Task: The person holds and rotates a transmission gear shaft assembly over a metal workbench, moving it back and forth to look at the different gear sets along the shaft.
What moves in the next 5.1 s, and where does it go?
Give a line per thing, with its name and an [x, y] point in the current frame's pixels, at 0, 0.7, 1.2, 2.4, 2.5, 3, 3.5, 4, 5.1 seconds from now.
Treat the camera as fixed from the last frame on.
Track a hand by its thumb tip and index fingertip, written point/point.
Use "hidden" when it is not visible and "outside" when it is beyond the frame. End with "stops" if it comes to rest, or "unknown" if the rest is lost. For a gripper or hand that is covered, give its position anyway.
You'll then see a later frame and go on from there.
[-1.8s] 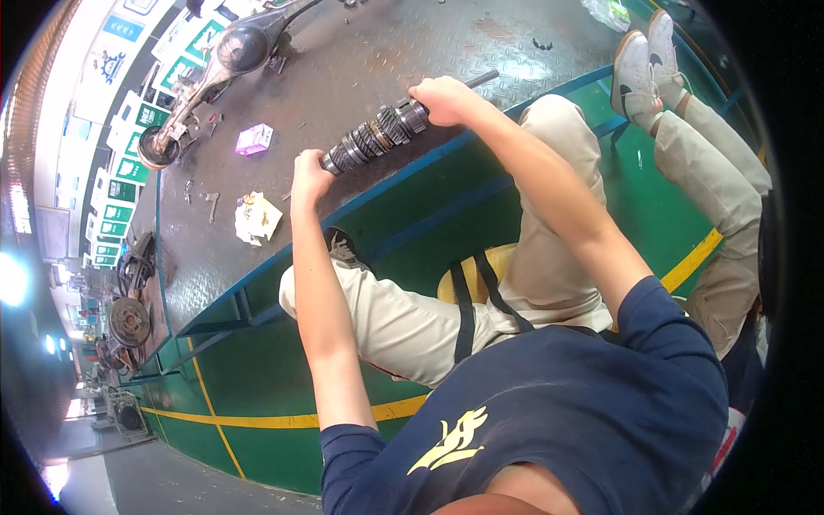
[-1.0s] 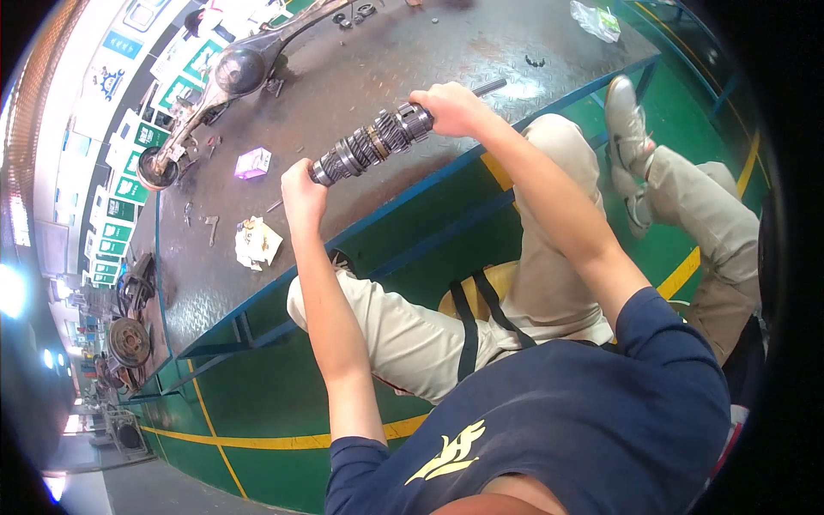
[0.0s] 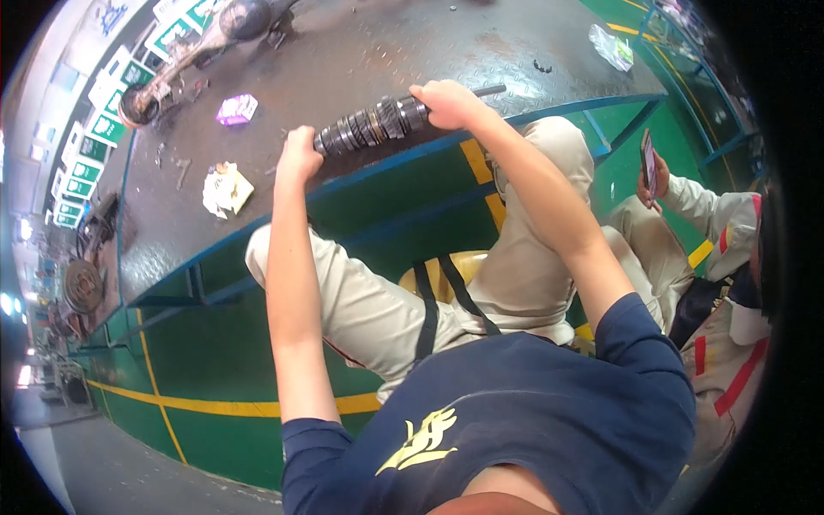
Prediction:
small metal collar gear: hidden hidden hidden [432, 97] [433, 96] [453, 84] [431, 88] hidden hidden
right hand: [434, 108]/[419, 96] [424, 88]/[403, 74] [428, 96]/[411, 81] [438, 121]/[424, 91] [436, 119]/[421, 88] [470, 108]/[459, 73] [440, 112]/[419, 80] [430, 125]/[408, 96] [422, 74]/[425, 76]

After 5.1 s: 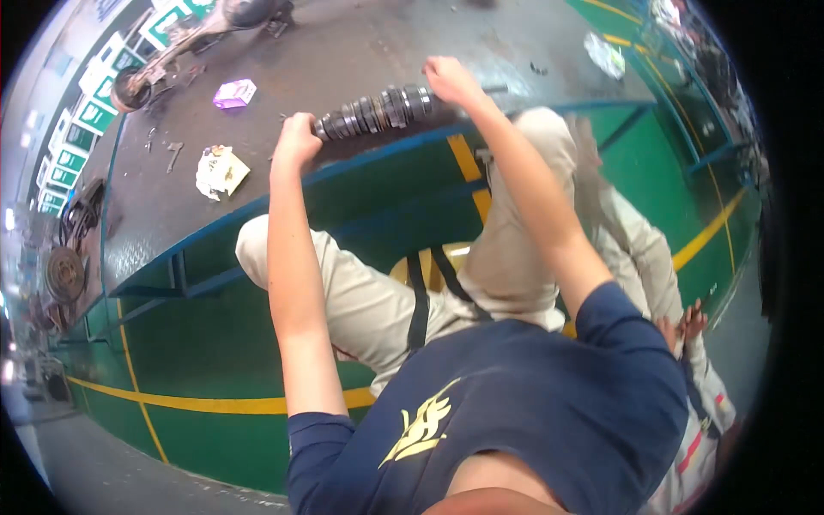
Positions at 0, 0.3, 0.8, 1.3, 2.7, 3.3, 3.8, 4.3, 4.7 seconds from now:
long transmission gear shaft assembly: [379, 112] [376, 113] [371, 108] [370, 101] [362, 76] stops
short input shaft with gear: [321, 129] [321, 131] [318, 126] [320, 117] [312, 102] [315, 102] [316, 98] [315, 96] [296, 90]
dark metal synchronizer ring: [337, 125] [336, 126] [332, 121] [332, 111] [332, 82] stops
left hand: [310, 140]/[313, 131] [311, 138]/[312, 132] [304, 133]/[308, 122] [308, 123]/[308, 113] [296, 115]/[294, 106] [310, 117]/[296, 87] [330, 100]/[305, 88] [331, 103]/[310, 91] [314, 95]/[288, 90]
right hand: [425, 70]/[426, 72] [429, 75]/[424, 72] [421, 72]/[419, 66] [420, 65]/[421, 55] [398, 60]/[410, 43] [405, 63]/[407, 49] stops

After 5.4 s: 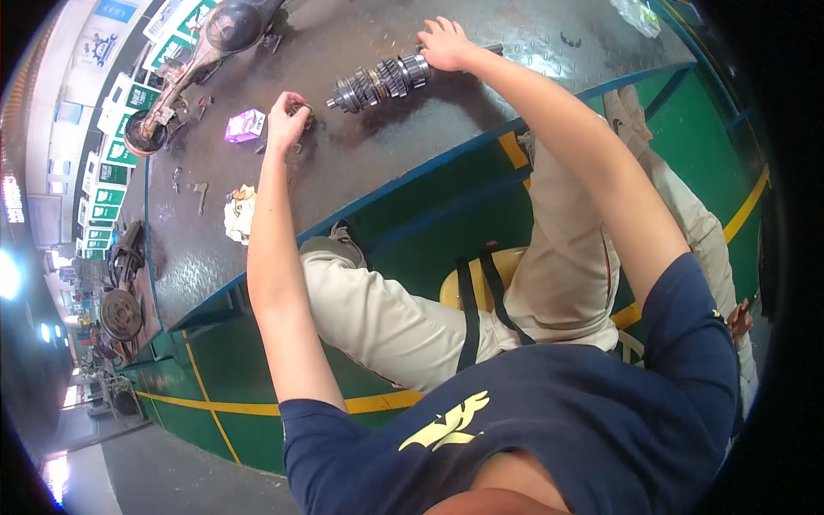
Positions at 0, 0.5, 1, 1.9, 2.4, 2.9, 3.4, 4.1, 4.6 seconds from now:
left hand: [306, 110]/[303, 101] [306, 125]/[311, 103] [307, 124]/[307, 101] [350, 117]/[330, 75] [328, 116]/[319, 84] [327, 114]/[325, 98] [335, 114]/[331, 99] [323, 134]/[320, 119] [323, 129]/[322, 112]
right hand: [421, 52]/[418, 37] [425, 54]/[422, 42] [413, 44]/[414, 40] [421, 50]/[419, 50] [447, 37]/[440, 36] [480, 51]/[465, 40] [482, 41]/[472, 34] [458, 47]/[456, 42] [443, 64]/[435, 57]

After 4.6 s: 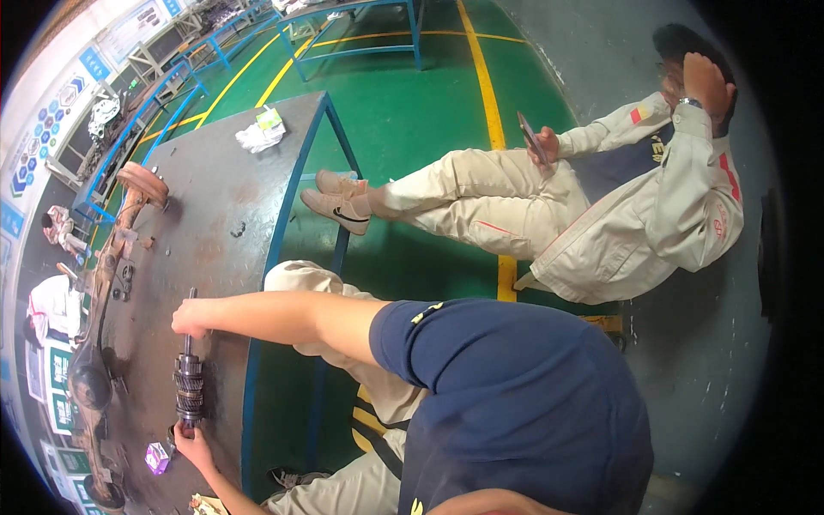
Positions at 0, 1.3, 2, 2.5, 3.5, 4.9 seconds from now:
right hand: [202, 332]/[195, 331] [201, 349]/[179, 329] [205, 329]/[183, 320] [212, 334]/[195, 325] [200, 349]/[176, 345] [218, 379]/[189, 362]

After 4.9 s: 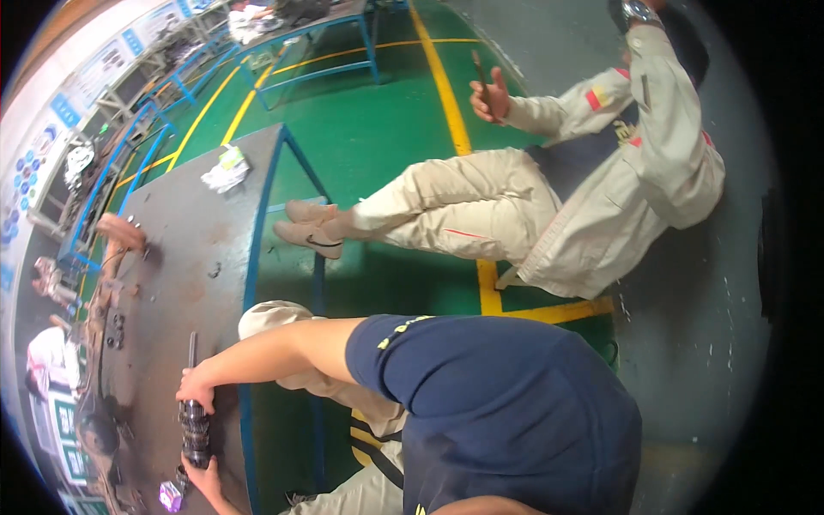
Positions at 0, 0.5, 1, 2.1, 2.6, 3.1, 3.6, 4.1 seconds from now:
long transmission gear shaft assembly: [194, 429] [195, 426] [196, 432] [195, 423] [197, 425] [198, 424] [197, 428] [195, 409]
dark metal synchronizer ring: hidden hidden [194, 451] [197, 449] [200, 447] [201, 447] [199, 440] [198, 433]
left hand: [213, 461]/[181, 449] [209, 445]/[184, 440] [211, 447]/[182, 443] [213, 448]/[183, 444] [211, 448]/[185, 445] [211, 456]/[185, 449] [210, 452]/[184, 447] [211, 438]/[185, 435]
right hand: [216, 415]/[186, 402] [215, 429]/[191, 407] [206, 410]/[181, 399] [206, 399]/[178, 399] [209, 403]/[183, 399] [209, 400]/[181, 397] [207, 404]/[179, 401] [205, 390]/[179, 393]

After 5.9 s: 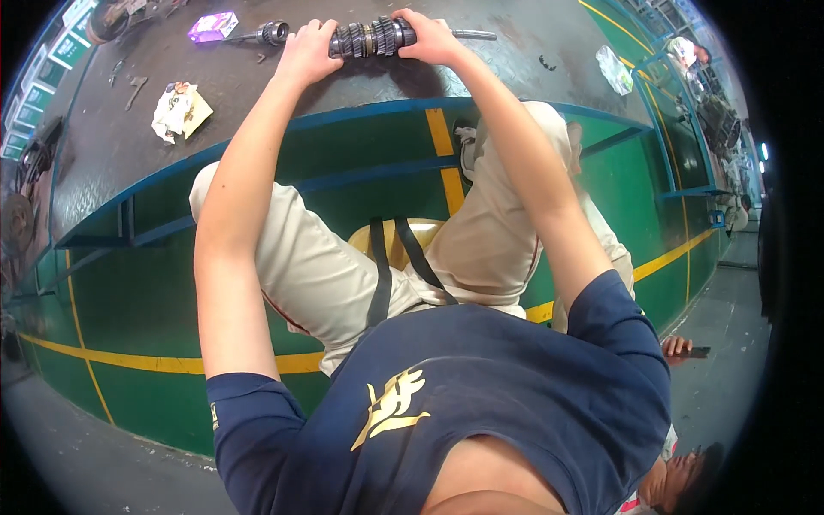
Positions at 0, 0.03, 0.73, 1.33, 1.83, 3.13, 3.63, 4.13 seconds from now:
dark metal synchronizer ring: [336, 41] [337, 41] [327, 43] [312, 44] [303, 44] [304, 48] [305, 43] [302, 41]
left hand: [336, 55]/[334, 26] [338, 54]/[335, 26] [330, 57]/[325, 29] [322, 56]/[307, 28] [296, 56]/[287, 57] [296, 50]/[289, 56] [302, 45]/[290, 49] [308, 50]/[288, 44]

